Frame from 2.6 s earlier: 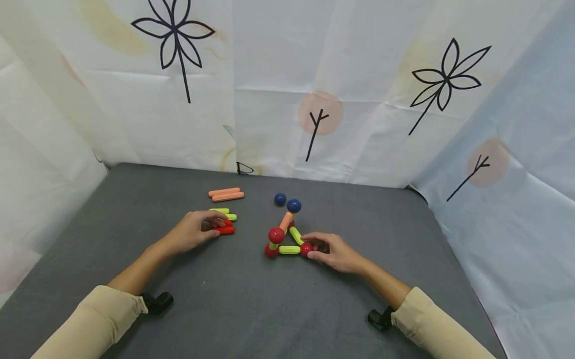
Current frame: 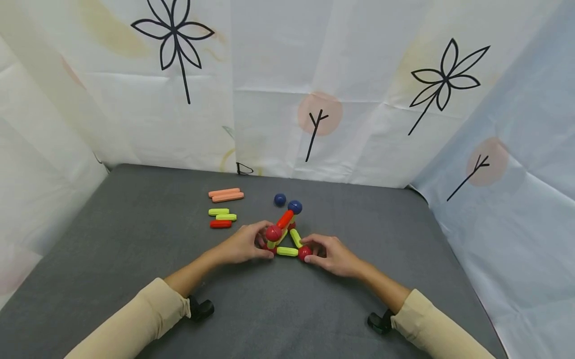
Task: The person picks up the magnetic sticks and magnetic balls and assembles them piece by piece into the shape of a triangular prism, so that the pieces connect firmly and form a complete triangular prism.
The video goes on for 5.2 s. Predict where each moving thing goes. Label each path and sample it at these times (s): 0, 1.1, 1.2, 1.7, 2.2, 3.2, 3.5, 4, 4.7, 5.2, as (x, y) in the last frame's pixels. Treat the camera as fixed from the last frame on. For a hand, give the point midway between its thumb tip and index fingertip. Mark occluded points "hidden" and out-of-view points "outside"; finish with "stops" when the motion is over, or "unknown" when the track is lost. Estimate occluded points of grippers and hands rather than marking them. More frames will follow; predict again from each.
short red magnetic stick: (286, 219) (298, 213) stops
short red magnetic stick: (221, 224) (221, 224) (221, 224) (221, 224) (225, 227) (296, 251) stops
blue magnetic ball: (280, 199) (280, 199) (280, 199) (280, 199) (280, 199) (280, 199) (280, 199) (280, 199) (280, 199) (274, 186)
left hand: (273, 243) (272, 223) (266, 221) (216, 215) (221, 225) (297, 253) (293, 253) (261, 216) (279, 194) (274, 182)
right hand: (300, 253) (310, 230) stops

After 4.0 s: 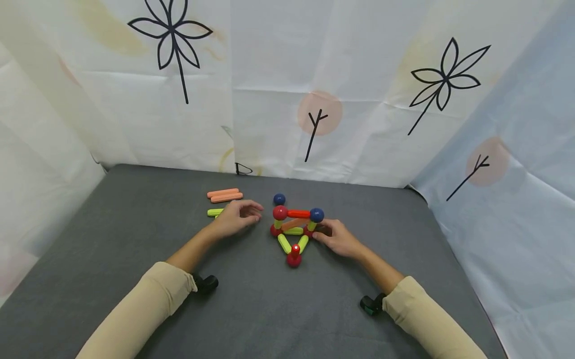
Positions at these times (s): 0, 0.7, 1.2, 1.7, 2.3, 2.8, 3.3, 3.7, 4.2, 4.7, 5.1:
blue magnetic ball: (279, 199) (279, 199) (274, 186) (293, 223) (300, 244) stops
long peach magnetic stick: (226, 197) (226, 197) (226, 197) (226, 197) (226, 197) (226, 197) (226, 197) (226, 197) (227, 197) (230, 190) (239, 207)
left hand: (260, 216) (278, 195) (273, 182) (293, 220) (301, 242) (273, 231) (230, 215) (215, 201) (218, 197) (223, 192) (241, 212)

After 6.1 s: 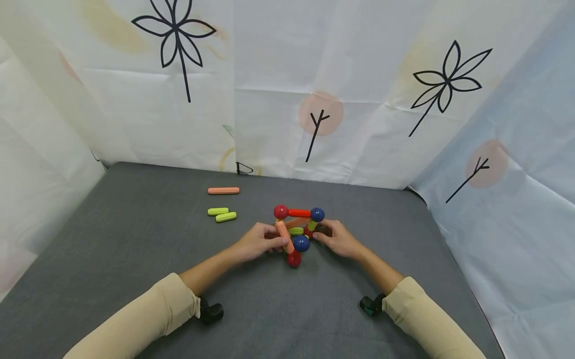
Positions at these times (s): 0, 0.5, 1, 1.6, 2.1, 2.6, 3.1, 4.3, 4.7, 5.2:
blue magnetic ball: (301, 243) (301, 243) (301, 243) (301, 243) (301, 243) (301, 243) (301, 243) (297, 245) (288, 242) (281, 222)
long peach magnetic stick: (285, 237) (288, 236) (288, 237) (288, 237) (288, 237) (288, 237) (288, 237) (285, 241) (280, 235) (289, 226)
short lime magnetic stick: (226, 216) (226, 216) (226, 216) (226, 216) (226, 217) (244, 221) (282, 231) (289, 227) (286, 224) (293, 210)
left hand: (286, 242) (285, 244) (280, 247) (236, 218) (226, 217) (240, 216) (276, 221) (278, 238) (280, 239) (274, 228)
right hand: (308, 232) (310, 231) (309, 231) (310, 232) (309, 232) (309, 232) (309, 231) (309, 235) (310, 242) (307, 249)

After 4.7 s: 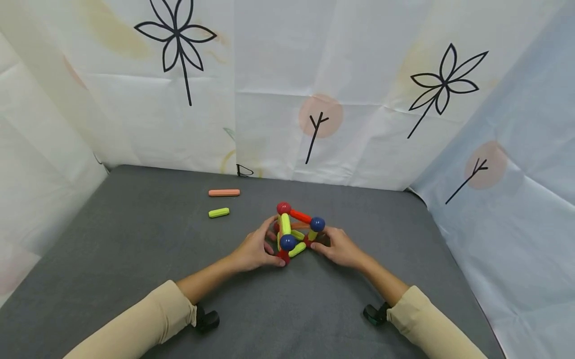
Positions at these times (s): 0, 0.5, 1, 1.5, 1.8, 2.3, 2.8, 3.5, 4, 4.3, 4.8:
short red magnetic stick: (301, 216) (309, 214) stops
short red magnetic stick: hidden (279, 236) (278, 228) stops
blue magnetic ball: (287, 242) (281, 223) (280, 217) stops
long peach magnetic stick: (279, 236) (289, 227) (293, 219) stops
long peach magnetic stick: (225, 192) (225, 192) (225, 192) (225, 192) (225, 192) (226, 194) (249, 221) (291, 238) (292, 234) stops
short lime magnetic stick: (286, 224) (292, 211) (294, 208) stops
left hand: (279, 240) (274, 229) (268, 221) (225, 186) (220, 187) (220, 191) (248, 222) (289, 239) (292, 234) (292, 235) (246, 222)

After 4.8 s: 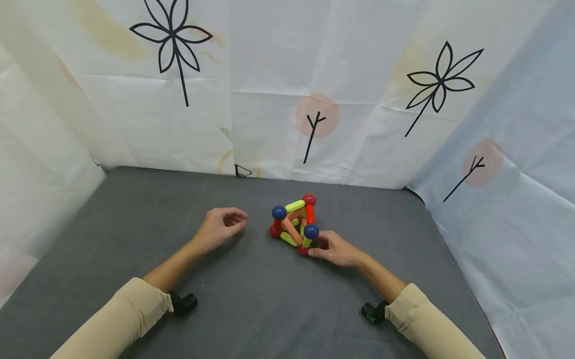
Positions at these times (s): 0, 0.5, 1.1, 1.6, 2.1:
short lime magnetic stick: (217, 213) (218, 214) (268, 210) (292, 223) (295, 222)
left hand: (244, 223) (214, 211) (261, 208) (289, 221) (293, 222)

